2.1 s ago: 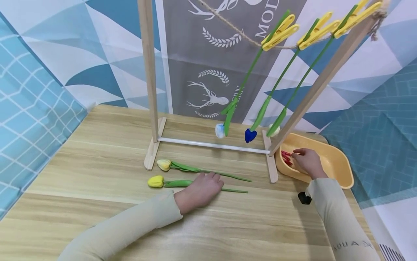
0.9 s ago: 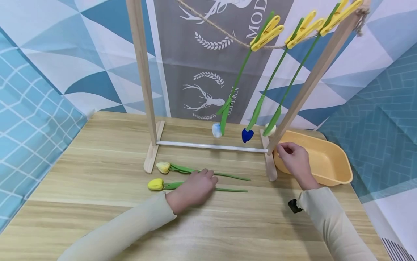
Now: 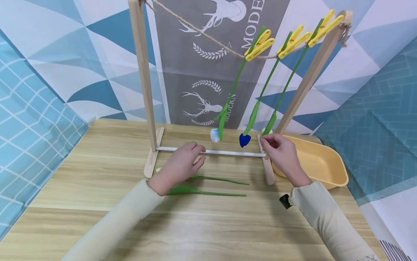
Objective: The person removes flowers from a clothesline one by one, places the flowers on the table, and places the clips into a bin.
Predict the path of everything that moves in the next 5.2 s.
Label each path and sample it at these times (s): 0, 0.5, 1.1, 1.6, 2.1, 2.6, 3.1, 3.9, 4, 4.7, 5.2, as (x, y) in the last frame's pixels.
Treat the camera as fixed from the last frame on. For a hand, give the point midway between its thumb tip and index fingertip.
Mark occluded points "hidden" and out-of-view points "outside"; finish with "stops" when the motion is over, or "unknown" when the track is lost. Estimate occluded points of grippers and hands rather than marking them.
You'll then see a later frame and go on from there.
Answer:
pale blue tulip: (228, 104) (228, 104) (228, 104) (228, 104) (228, 104) (228, 104) (228, 107) (221, 110) (219, 110) (203, 114) (199, 131)
yellow clothespin: (260, 46) (260, 46) (260, 46) (260, 46) (260, 46) (257, 47) (258, 48) (258, 51) (259, 52) (274, 46) (286, 73)
left hand: (201, 156) (205, 140) (212, 111) (219, 94) (226, 81) (232, 77) (236, 78) (233, 79) (231, 79) (219, 99) (222, 124)
right hand: (258, 140) (254, 127) (260, 94) (269, 55) (266, 37) (261, 31) (262, 34) (262, 42) (262, 43) (281, 38) (293, 68)

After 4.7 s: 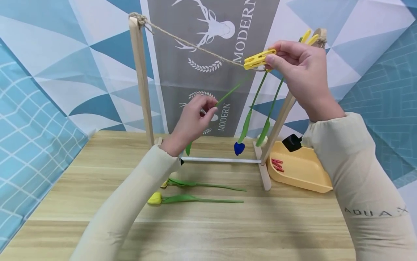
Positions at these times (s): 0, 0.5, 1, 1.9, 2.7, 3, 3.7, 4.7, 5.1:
pale blue tulip: (199, 122) (194, 138) (188, 161) (183, 189) (186, 196) (187, 197) (187, 201) (185, 205) (185, 206)
yellow clothespin: (259, 59) (271, 83) (278, 114) (284, 139) (287, 146) (288, 148) (286, 149) (278, 153) (277, 154)
left hand: (213, 107) (216, 130) (214, 155) (209, 186) (210, 198) (212, 200) (211, 207) (209, 212) (210, 213)
right hand: (264, 53) (277, 78) (283, 112) (290, 137) (292, 147) (292, 148) (290, 149) (281, 152) (282, 153)

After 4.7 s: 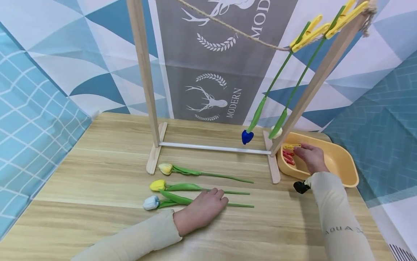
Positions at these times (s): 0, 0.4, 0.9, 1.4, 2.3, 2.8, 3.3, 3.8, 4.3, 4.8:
pale blue tulip: (189, 202) (189, 202) (190, 201) (190, 201) (189, 205) (190, 214) stops
left hand: (215, 206) (216, 207) (215, 207) (216, 207) (214, 208) (213, 208) (208, 201) (209, 174) (216, 137) (226, 110)
right hand: (296, 145) (295, 146) (294, 150) (294, 151) (299, 151) (297, 145) (295, 138) (297, 127) (305, 100) (312, 67)

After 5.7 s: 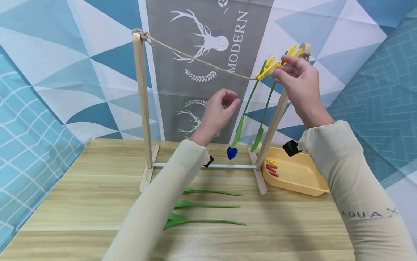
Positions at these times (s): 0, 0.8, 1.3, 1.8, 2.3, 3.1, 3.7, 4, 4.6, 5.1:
dark blue tulip: (242, 117) (243, 117) (244, 117) (243, 119) (244, 119) (238, 119) (219, 124) (211, 127) (203, 146) (192, 176)
yellow clothespin: (268, 69) (266, 68) (266, 69) (267, 69) (267, 69) (265, 70) (279, 63) (291, 77) (298, 111) (296, 135)
left hand: (235, 98) (246, 96) (250, 99) (248, 99) (248, 98) (244, 98) (229, 104) (224, 116) (219, 142) (212, 170)
right hand: (275, 62) (268, 59) (267, 61) (268, 63) (268, 62) (268, 60) (285, 56) (297, 71) (303, 109) (299, 133)

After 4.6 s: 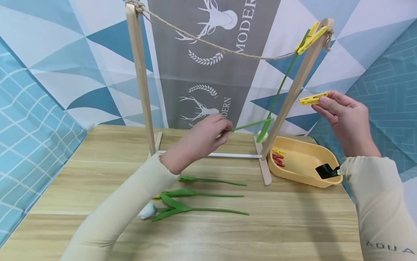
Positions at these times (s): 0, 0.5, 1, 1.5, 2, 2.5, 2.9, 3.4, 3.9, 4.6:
dark blue tulip: (207, 136) (193, 167) (183, 193) (180, 208) (183, 217) (183, 219) stops
yellow clothespin: (313, 99) (309, 126) (304, 141) (301, 151) (299, 153) (296, 155) (295, 156) (292, 157) (290, 160) (288, 161)
left hand: (224, 132) (216, 163) (215, 192) (213, 206) (214, 218) (213, 223) (215, 226) (214, 230) (211, 230) (209, 230)
right hand: (321, 96) (314, 124) (310, 139) (306, 148) unknown

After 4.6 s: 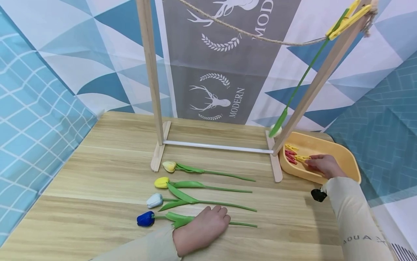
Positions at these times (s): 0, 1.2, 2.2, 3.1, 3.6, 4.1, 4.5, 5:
dark blue tulip: (188, 220) (193, 232) stops
left hand: (216, 226) (216, 226) (214, 216) (213, 158) (227, 123) (246, 94) (269, 79) (291, 71)
right hand: (307, 161) (305, 164) (304, 148) (309, 117) (315, 98) (331, 64) (351, 32) (363, 6)

